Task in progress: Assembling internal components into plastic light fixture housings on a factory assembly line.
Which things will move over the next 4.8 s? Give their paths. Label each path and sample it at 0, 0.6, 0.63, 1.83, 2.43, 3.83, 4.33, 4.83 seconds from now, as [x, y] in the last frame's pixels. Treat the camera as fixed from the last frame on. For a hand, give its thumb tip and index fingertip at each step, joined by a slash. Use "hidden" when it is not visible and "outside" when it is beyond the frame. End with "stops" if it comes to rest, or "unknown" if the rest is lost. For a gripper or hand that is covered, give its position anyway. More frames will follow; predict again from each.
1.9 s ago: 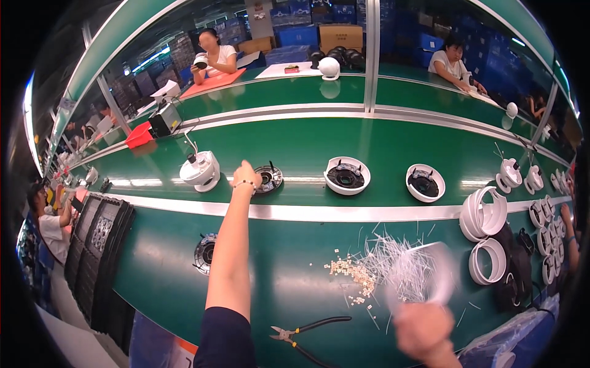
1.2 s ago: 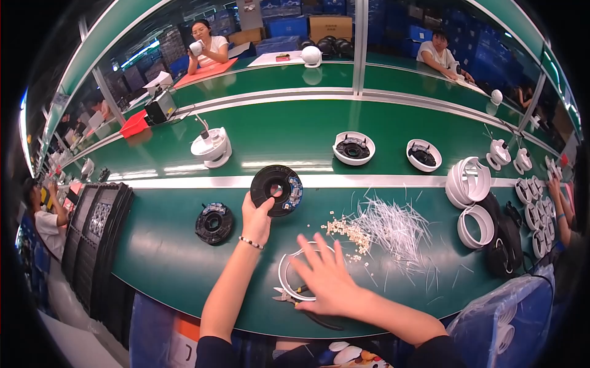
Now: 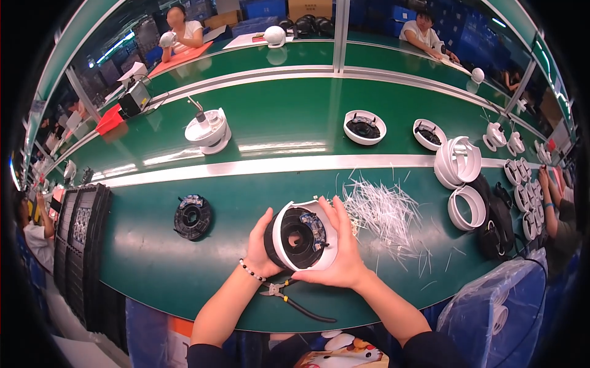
white plastic housing ring: [305, 236] [306, 249] [306, 249] [311, 155] [350, 137] stops
black disc with circuit board: [295, 238] [303, 249] [303, 249] [311, 154] [350, 137] stops
black and yellow cutting pliers: [289, 293] [289, 293] [289, 293] [289, 293] [289, 293] [385, 195] [385, 205] [381, 211]
white dome base with wires: [208, 131] [208, 131] [208, 131] [208, 131] [208, 131] [299, 113] [352, 153] [366, 172]
left hand: [267, 207]/[303, 208] [258, 209]/[310, 215] [257, 210]/[309, 216] [229, 194]/[261, 191] [235, 195]/[260, 192] [291, 120]/[294, 117] [303, 183]/[309, 139] [315, 197]/[334, 147]
right hand: [296, 275]/[337, 199] [300, 288]/[319, 205] [301, 288]/[318, 206] [312, 178]/[304, 164] [297, 236]/[300, 203] [380, 217]/[361, 192] [397, 221]/[357, 211] [394, 217]/[353, 214]

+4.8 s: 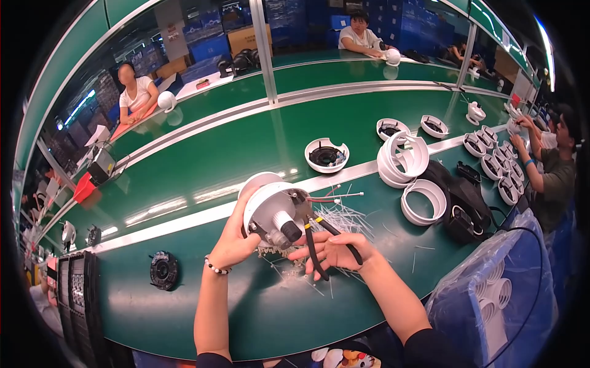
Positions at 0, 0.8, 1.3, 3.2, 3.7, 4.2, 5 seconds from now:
black and yellow cutting pliers: [318, 235] [309, 238] [296, 257] [273, 313] [266, 319] stops
white dome base with wires: [275, 210] [217, 169] [211, 171] [242, 170] stops
white plastic housing ring: [424, 201] [424, 201] [424, 201] [424, 201] [424, 201] [423, 196] [381, 217]
black disc with circuit board: [164, 270] [164, 270] [164, 270] [164, 270] [164, 270] [164, 270] [175, 259]
left hand: [257, 235]/[264, 187] [218, 180]/[220, 170] [206, 173]/[209, 171] unknown
right hand: [332, 238]/[297, 242] [322, 248]/[296, 249] [308, 272]/[286, 269] [292, 329]/[270, 306] [299, 295]/[290, 276] [417, 207]/[423, 206] [371, 241]/[376, 244]

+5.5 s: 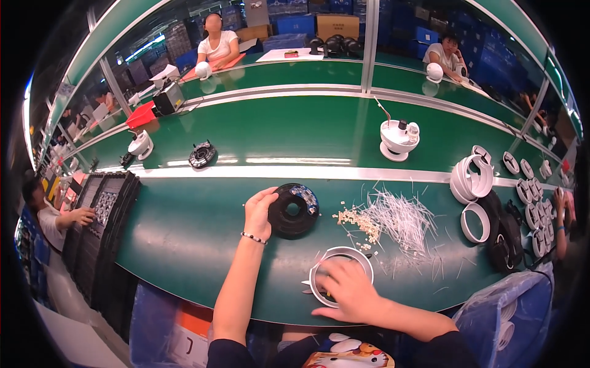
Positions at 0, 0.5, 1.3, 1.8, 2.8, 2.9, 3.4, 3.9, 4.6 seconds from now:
white plastic housing ring: [341, 276] [341, 245] [334, 221] [332, 227] [319, 228] [321, 228] [321, 221] [343, 192] [387, 131]
black disc with circuit board: [293, 210] [298, 216] [326, 235] [323, 233] [319, 232] [321, 232] [321, 223] [340, 195] [387, 131]
left hand: [276, 195]/[277, 187] [282, 202]/[290, 197] [298, 219]/[332, 217] [302, 216]/[335, 218] [292, 220]/[335, 222] [299, 225]/[335, 221] [296, 227]/[327, 212] [281, 194]/[303, 193] [334, 131]/[330, 135]
right hand: [322, 308]/[324, 278] [344, 282]/[353, 217] [321, 267]/[360, 201] [322, 280]/[347, 211] [319, 283]/[342, 207] [317, 281]/[342, 208] [307, 274]/[343, 211] [374, 245]/[390, 217] [465, 241]/[470, 239]

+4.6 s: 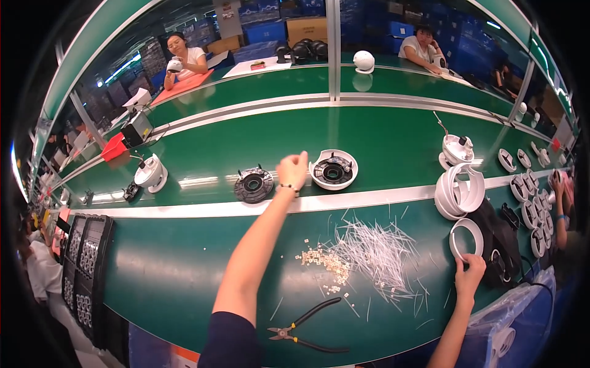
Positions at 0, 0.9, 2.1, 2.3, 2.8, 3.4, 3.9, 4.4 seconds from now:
white plastic housing ring: [466, 241] [298, 309] [320, 274] [302, 283] [287, 294] [283, 293] [281, 296] [279, 301]
black disc with circuit board: [254, 185] [267, 203] [270, 266] [282, 281] [285, 291] [281, 290] [277, 294] [276, 299]
left hand: [298, 155]/[295, 159] [249, 199]/[251, 199] [247, 256]/[260, 249] [257, 265]/[269, 260] [251, 264]/[297, 267] [257, 274]/[291, 265] [253, 275]/[287, 260] [244, 294]/[297, 272]
right hand: [457, 260]/[462, 258] [301, 342]/[299, 338] [302, 311]/[351, 241] [293, 319]/[337, 250] [285, 330]/[312, 259] [277, 329]/[314, 264] [275, 328]/[308, 265] [272, 330]/[306, 263]

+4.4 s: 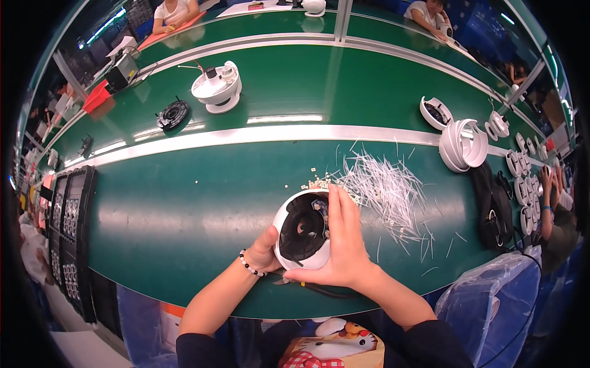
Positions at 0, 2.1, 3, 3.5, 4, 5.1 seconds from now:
black and yellow cutting pliers: [307, 286] [307, 286] [307, 286] [291, 275] [318, 30] [330, 59]
white plastic housing ring: [306, 231] [321, 190] [424, 117] stops
black disc with circuit board: [303, 229] [318, 190] [424, 117] stops
left hand: [265, 225]/[314, 203] [247, 184]/[271, 180] [243, 181]/[254, 169] [236, 182]/[250, 171] [237, 184]/[248, 172] [232, 187]/[243, 177]
right hand: [290, 270]/[336, 187] [333, 213]/[329, 207] [315, 296]/[301, 249] [325, 278]/[301, 253] [348, 35]/[336, 21] [333, 52]/[337, 53]

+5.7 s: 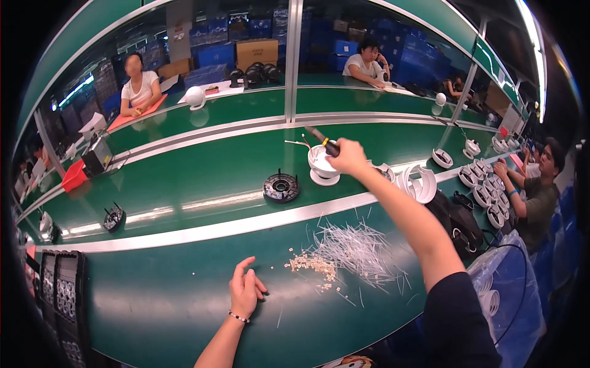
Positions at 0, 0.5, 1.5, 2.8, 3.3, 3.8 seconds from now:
black and yellow cutting pliers: [330, 146] [326, 155] [356, 158] [379, 242] [368, 247] [358, 255]
white dome base with wires: [324, 164] [324, 164] [324, 164] [386, 158] [409, 158] [409, 158]
black disc with circuit board: [281, 188] [281, 188] [281, 188] [281, 188] [281, 188] [344, 171]
right hand: [329, 157]/[336, 151] [329, 166]/[334, 155] [344, 164]/[349, 158] [377, 261]/[362, 242] [371, 265]/[351, 249] [363, 273]/[332, 260]

